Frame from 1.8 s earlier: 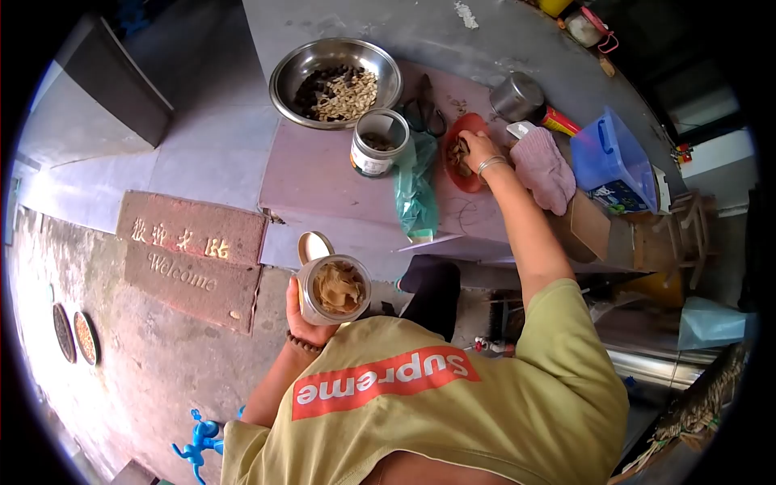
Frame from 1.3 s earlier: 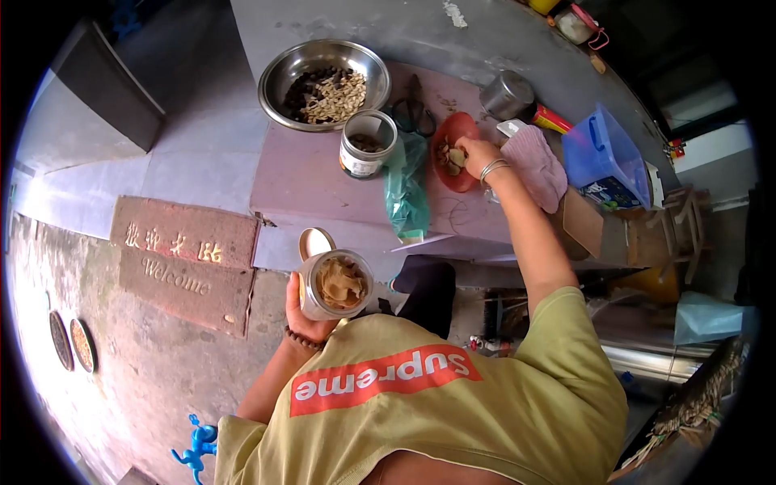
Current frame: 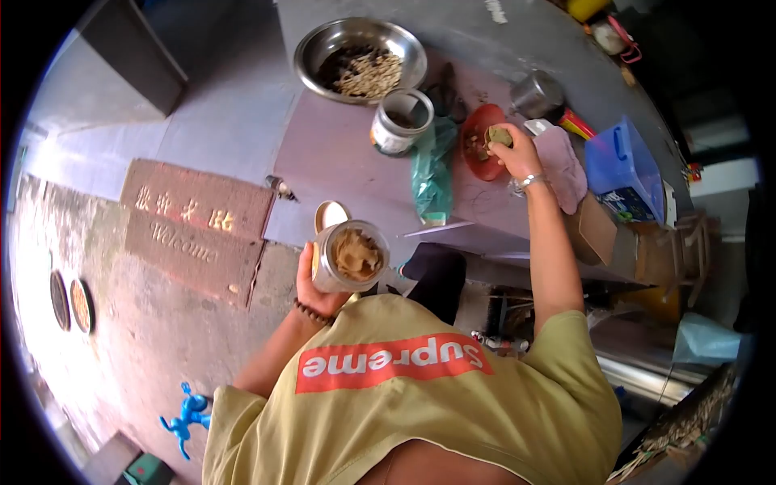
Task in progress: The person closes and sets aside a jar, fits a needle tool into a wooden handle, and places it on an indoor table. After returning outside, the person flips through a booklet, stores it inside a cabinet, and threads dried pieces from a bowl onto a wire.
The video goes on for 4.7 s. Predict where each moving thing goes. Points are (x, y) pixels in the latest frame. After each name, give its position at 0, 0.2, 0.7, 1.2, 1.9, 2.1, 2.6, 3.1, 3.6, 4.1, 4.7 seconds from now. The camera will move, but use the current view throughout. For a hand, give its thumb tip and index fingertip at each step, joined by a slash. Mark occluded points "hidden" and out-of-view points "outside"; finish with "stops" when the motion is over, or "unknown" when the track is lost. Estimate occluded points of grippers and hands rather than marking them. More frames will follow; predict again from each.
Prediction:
clear plastic jar with yellow label: (350, 257) (350, 254) (340, 253) (337, 256) (331, 257) (333, 252) (329, 259) (333, 261) (339, 257) (339, 257) (347, 249)
gold jar lid: (331, 216) (330, 214) (321, 218) (321, 218) (313, 218) (314, 215) (323, 218) (325, 218) (314, 220) (312, 221) (319, 215)
handful of dried leaves: (498, 137) (431, 190) (345, 246) (338, 250) hidden hidden hidden hidden hidden hidden hidden
left hand: (305, 245)/(346, 232) (305, 242)/(345, 230) (302, 241)/(341, 230) (302, 242)/(340, 231) (297, 240)/(335, 227) (299, 238)/(336, 227) (301, 240)/(342, 227) (306, 241)/(341, 231) (297, 242)/(336, 232) (296, 243)/(330, 231) (303, 236)/(338, 226)
right hand: (490, 146)/(491, 134) (428, 207)/(415, 179) (367, 254)/(345, 240) (359, 265)/(334, 253) (348, 263)/(337, 240) (347, 260)/(341, 237) (347, 268)/(341, 256) (347, 264)/(345, 253) (417, 188)/(412, 175) (485, 152)/(481, 142) (484, 139)/(483, 138)

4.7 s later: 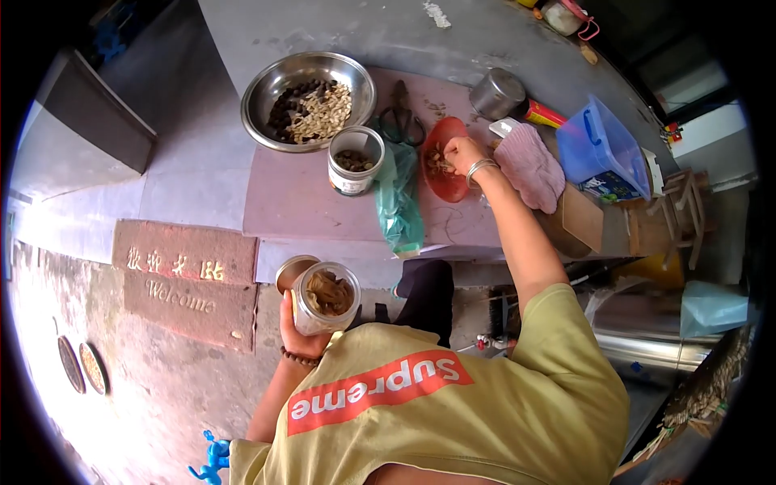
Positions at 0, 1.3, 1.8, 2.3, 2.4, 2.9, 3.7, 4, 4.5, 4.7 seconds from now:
clear plastic jar with yellow label: (326, 298) (328, 298) (327, 304) (330, 306) (326, 297) (327, 309) (329, 304) (329, 301) (337, 294) (343, 292)
gold jar lid: (293, 270) (305, 265) (303, 270) (308, 269) (300, 268) (305, 275) (307, 269) (307, 267) (315, 264) (320, 263)
left hand: (282, 293)/(314, 277) (292, 288)/(324, 273) (289, 292)/(322, 277) (293, 293)/(324, 276) (294, 288)/(325, 274) (290, 295)/(328, 284) (290, 291)/(329, 279) (291, 289)/(329, 275) (302, 287)/(335, 270) (309, 284)/(341, 268)
right hand: (447, 156)/(446, 155) (343, 299)/(337, 289) (340, 306)/(335, 298) (344, 304)/(340, 294) (359, 260)/(355, 251) (443, 153)/(438, 151) (437, 146)/(436, 143) (464, 129)/(460, 123) (470, 117)/(471, 109) (469, 120)/(466, 112)

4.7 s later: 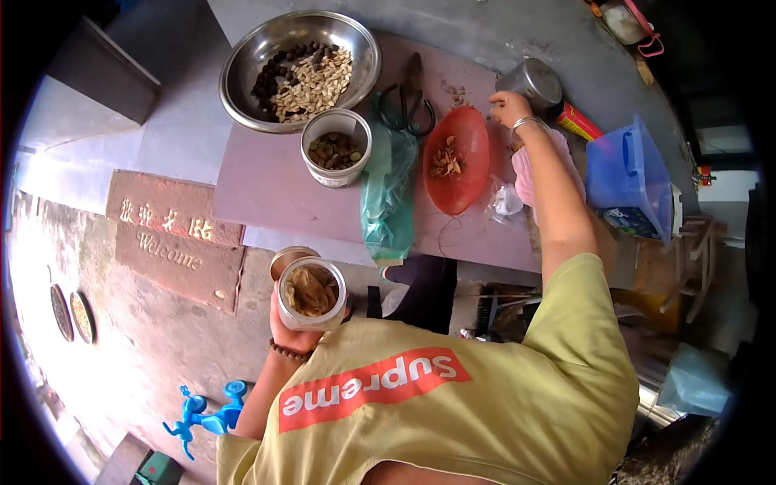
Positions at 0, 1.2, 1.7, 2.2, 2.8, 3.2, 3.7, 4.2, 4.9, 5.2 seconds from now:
clear plastic jar with yellow label: (312, 295) hidden (301, 296) (301, 297) (301, 299) (301, 300) (301, 301) (297, 303) (289, 299) (288, 295)
gold jar lid: (290, 259) hidden (275, 267) (275, 268) (272, 271) (271, 272) (268, 275) (263, 279) (257, 271) (256, 269)
right hand: (491, 111)/(490, 101) (448, 89)/(450, 86) (464, 94)/(463, 91) (453, 102)/(457, 96) (466, 88)/(465, 87) (448, 83)/(449, 81) (447, 85)/(446, 82) (446, 83)/(445, 81) (461, 74)/(460, 71) (430, 64)/(432, 61)

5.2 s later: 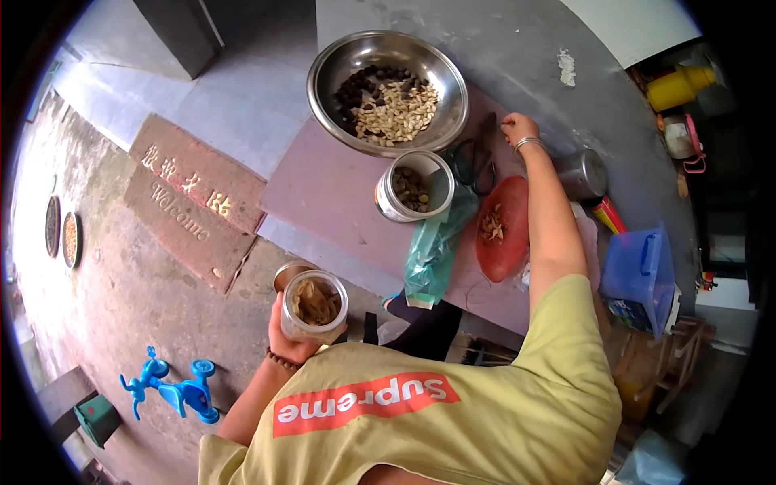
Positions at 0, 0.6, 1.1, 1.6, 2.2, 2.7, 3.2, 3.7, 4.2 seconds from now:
clear plastic jar with yellow label: (315, 308) (314, 301) (302, 306) (275, 317) (274, 359) (264, 325) (281, 333) (280, 323) (357, 328)
gold jar lid: (290, 272) (289, 267) (280, 265) (250, 275) (265, 308) (263, 349) (276, 368) (300, 350) (416, 340)
right hand: (500, 127)/(502, 124) (510, 131)/(512, 128) (276, 320)/(269, 311) (253, 358)/(236, 351) (278, 329)/(275, 279) (266, 379)/(243, 324) (280, 400)/(250, 355) (288, 377)/(277, 336) (392, 363)/(419, 303)

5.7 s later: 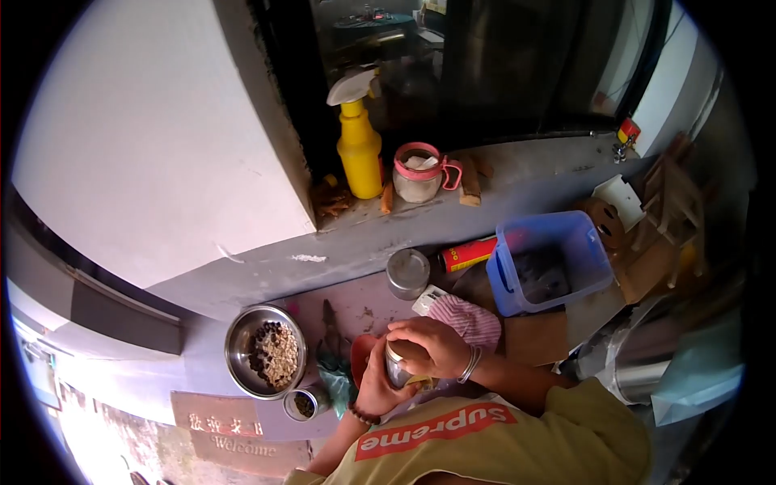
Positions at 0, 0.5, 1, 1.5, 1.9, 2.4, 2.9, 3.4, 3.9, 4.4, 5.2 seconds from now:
clear plastic jar with yellow label: (406, 370) (374, 356) (412, 372) (421, 353) (422, 342) (433, 353) (437, 362) (434, 348) (426, 357) (436, 355) (442, 355)
gold jar lid: (410, 353) (375, 337) (402, 345) (424, 331) (420, 321) (435, 331) (439, 343) (433, 331) (423, 340) (433, 339) (439, 341)
flat wooden block: (469, 182) (469, 182) (469, 182) (469, 182) (469, 182) (469, 182) (469, 182) (469, 182) (468, 186) (516, 154) (535, 159)
left hand: (421, 386)/(389, 336) (394, 371)/(356, 326) (416, 381)/(400, 341) (437, 364)/(403, 323) (434, 346)/(401, 316) (443, 368)/(410, 325) (449, 377)/(423, 334) (448, 368)/(409, 327) (439, 376)/(401, 338) (447, 375)/(413, 336) (457, 375)/(424, 338)
right hand: (406, 361)/(394, 337) (374, 346)/(364, 323) (406, 354)/(383, 340) (426, 348)/(408, 320) (414, 340)/(405, 307) (447, 356)/(423, 319) (439, 366)/(416, 339) (436, 291)/(431, 271) (472, 189)/(465, 203) (523, 175)/(520, 182) (479, 166)/(477, 155)

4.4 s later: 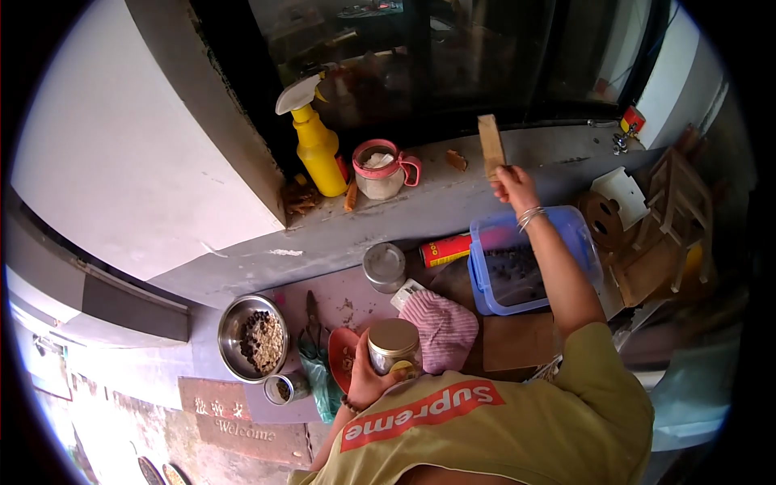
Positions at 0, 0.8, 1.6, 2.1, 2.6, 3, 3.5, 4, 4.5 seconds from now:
clear plastic jar with yellow label: (394, 352) (399, 353) (411, 347) (401, 357) (365, 359) (373, 358) (375, 346) (404, 341) (395, 314)
gold jar lid: (393, 336) (397, 338) (409, 332) (399, 340) (357, 342) (366, 340) (371, 329) (418, 325) (420, 301)
flat wooden block: (491, 145) (517, 150) stops
brown dried peel piece: (456, 159) (448, 153) (449, 282) (449, 282) (439, 293) (430, 304) (413, 321) hidden hidden
left hand: (404, 373)/(374, 332) (412, 374)/(383, 334) (419, 362)/(392, 327) (408, 374)/(381, 335) (374, 375)/(349, 344) (384, 375)/(355, 342) (388, 363)/(351, 331) (419, 360)/(384, 315) (417, 334)/(390, 292)
right hand: (497, 169)/(496, 175) (452, 159)/(450, 148) (453, 150)/(456, 148) (415, 270)/(414, 267) (436, 277)/(438, 276) (435, 282)/(437, 283) (413, 317)/(404, 308) (432, 315)/(423, 303) (421, 347)/(429, 269)

